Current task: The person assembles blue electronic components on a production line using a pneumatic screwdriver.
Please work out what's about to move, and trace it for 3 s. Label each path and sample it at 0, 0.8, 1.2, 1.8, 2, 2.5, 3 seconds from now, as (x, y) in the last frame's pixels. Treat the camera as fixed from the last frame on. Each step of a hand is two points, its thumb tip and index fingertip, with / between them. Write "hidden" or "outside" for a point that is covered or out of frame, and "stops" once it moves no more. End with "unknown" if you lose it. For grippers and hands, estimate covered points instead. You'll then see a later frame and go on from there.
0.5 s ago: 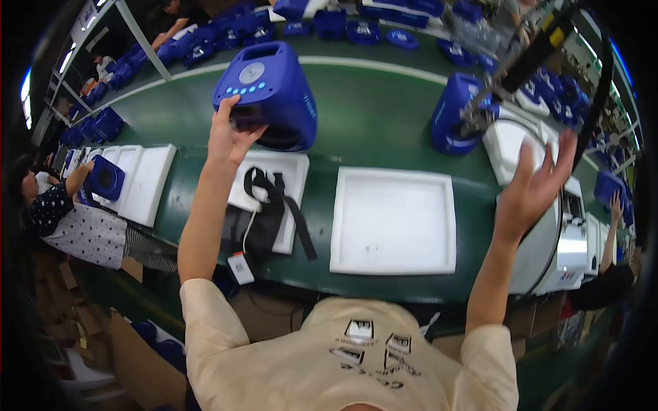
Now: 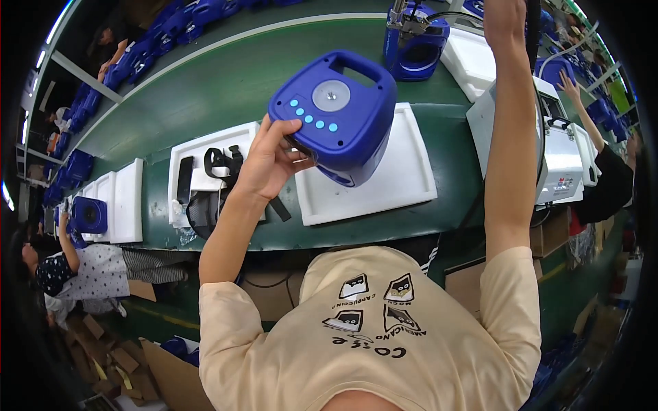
blue speaker housing with turquoise buttons: (337, 115) (372, 143) stops
pneumatic screwdriver: (409, 16) outside outside (424, 18) (426, 24) hidden hidden
left hand: (293, 123)/(291, 110) (340, 130)/(331, 106) (337, 127)/(326, 106) (336, 128)/(325, 107) (337, 128)/(326, 107) (335, 124)/(326, 106) (332, 122)/(323, 105)

